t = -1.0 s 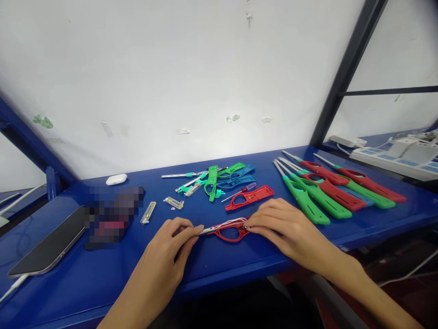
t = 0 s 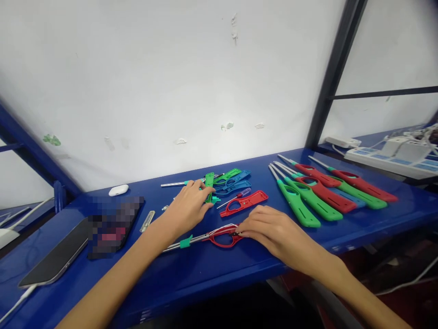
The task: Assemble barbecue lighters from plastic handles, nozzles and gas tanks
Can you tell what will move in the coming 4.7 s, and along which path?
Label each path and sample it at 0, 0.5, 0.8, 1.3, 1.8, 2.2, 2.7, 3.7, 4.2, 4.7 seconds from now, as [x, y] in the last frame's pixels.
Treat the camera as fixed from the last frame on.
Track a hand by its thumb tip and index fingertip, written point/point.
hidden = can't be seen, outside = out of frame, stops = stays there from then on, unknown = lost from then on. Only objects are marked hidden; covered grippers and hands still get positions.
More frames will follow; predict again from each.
small teal plastic trigger: [214, 199] [210, 195] [211, 214] [216, 215] [220, 226] [221, 232] [224, 232] [228, 233] [230, 232] [230, 231]
left hand: [211, 204]/[215, 195] [208, 189]/[206, 194] [213, 205]/[210, 207] [225, 228]/[220, 211] [220, 221]/[223, 228] [223, 216]/[211, 245] [220, 221]/[222, 235] [214, 230]/[217, 233] stops
right hand: [244, 235]/[236, 235] [243, 233]/[235, 235] [242, 234]/[235, 235] [243, 234]/[235, 235] [243, 234]/[234, 235] [243, 235]/[234, 234] [243, 235]/[234, 234] [245, 233]/[232, 225] stops

